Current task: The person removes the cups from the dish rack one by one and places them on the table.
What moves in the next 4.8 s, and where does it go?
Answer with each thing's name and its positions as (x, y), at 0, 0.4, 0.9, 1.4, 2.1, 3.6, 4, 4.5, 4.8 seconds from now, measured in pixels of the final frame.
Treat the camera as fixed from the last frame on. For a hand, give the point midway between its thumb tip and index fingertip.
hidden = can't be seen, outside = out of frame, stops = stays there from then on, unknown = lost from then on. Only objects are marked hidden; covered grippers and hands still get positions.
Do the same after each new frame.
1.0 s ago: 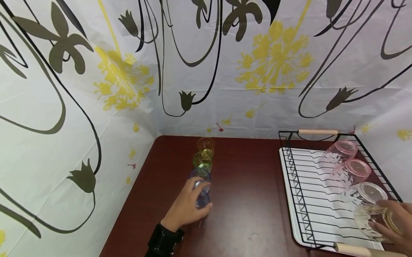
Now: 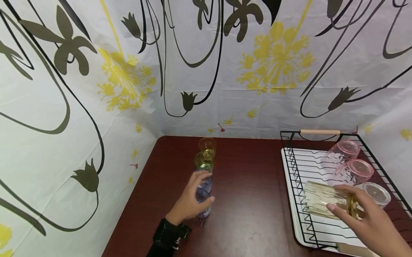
amber glass cup: (330, 201) (304, 195) (270, 189) (253, 187) (253, 190) (232, 151) (228, 150) (227, 152) (226, 153)
left hand: (215, 187) (224, 185) (240, 187) (246, 185) (246, 188) (238, 149) (237, 148) (236, 150) (235, 152)
right hand: (335, 196) (309, 192) (276, 185) (260, 183) (260, 187) (290, 200) (295, 203) stops

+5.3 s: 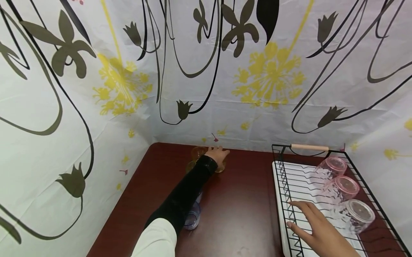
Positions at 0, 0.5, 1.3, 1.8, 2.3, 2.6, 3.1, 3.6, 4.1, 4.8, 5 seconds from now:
clear glass cup: (353, 216) (353, 216) (351, 212) (348, 213) (344, 213) (345, 213) (341, 212) (326, 209) (300, 200) (257, 196) (249, 198)
left hand: (231, 159) (231, 162) (222, 190) (216, 204) (215, 206) (214, 204) (213, 201) (213, 195) (217, 191) (232, 193) (237, 194)
right hand: (291, 215) (315, 209) (347, 202) unknown

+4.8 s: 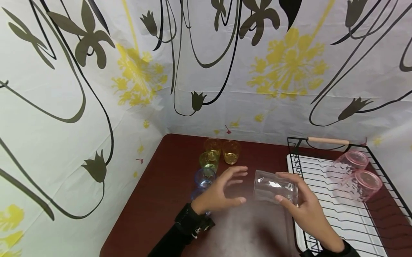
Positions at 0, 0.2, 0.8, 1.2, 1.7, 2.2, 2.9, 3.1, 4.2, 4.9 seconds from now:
clear glass cup: (276, 188) (268, 190) (264, 192) (261, 191) (249, 176) (238, 165) (231, 167) (231, 167) (230, 170) (228, 167)
pink glass cup: (360, 186) (360, 186) (360, 186) (360, 186) (360, 186) (360, 186) (360, 186) (360, 186) (355, 186) (351, 186)
left hand: (248, 184) (253, 186) (256, 190) (258, 189) (252, 174) (245, 164) (240, 167) (239, 168) (240, 169) (228, 181)
right hand: (281, 186) (274, 188) (269, 190) (271, 192) (287, 191) (308, 195) (332, 193) (338, 193) (365, 184) (361, 176)

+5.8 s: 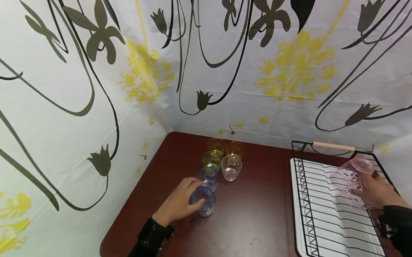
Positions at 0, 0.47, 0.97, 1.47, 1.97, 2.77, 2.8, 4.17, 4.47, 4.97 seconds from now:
pink glass cup: (355, 193) (356, 195) (353, 204) (345, 213) (320, 208) (275, 199) (274, 199) (250, 194) (240, 189) (236, 187)
left hand: (206, 193) (209, 190) (212, 189) (215, 188) (223, 186) (255, 192) (257, 193) (251, 193) (244, 189) (242, 186)

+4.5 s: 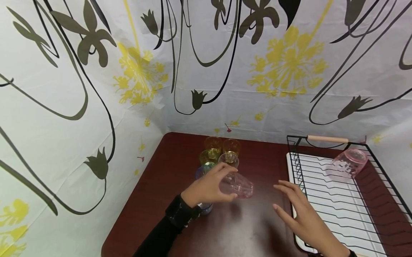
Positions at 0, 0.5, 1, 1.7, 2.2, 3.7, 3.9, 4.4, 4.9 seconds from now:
pink glass cup: (237, 185) (233, 184) (230, 185) (228, 186) stops
left hand: (240, 185) (239, 182) (241, 183) (237, 185) (237, 186) (209, 185) (200, 187) (191, 189) (191, 189)
right hand: (275, 197) (287, 202) (297, 202) (303, 197) (305, 193) (342, 166) (345, 163) (350, 151) (352, 158)

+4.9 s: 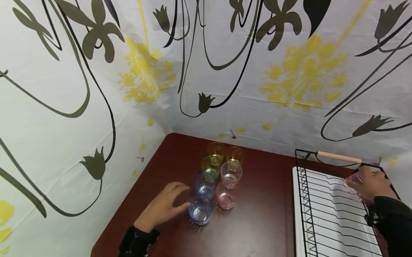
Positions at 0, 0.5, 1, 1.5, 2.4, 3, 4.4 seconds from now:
pink glass cup: (356, 182) (356, 183) (360, 190) (355, 213) (336, 236) (294, 215) (256, 207)
left hand: (191, 198) (192, 198) (197, 194) (203, 193) (207, 189) (227, 192) (250, 204)
right hand: (364, 179) (366, 183) (366, 185) (352, 208) (337, 232) (300, 212) (266, 208)

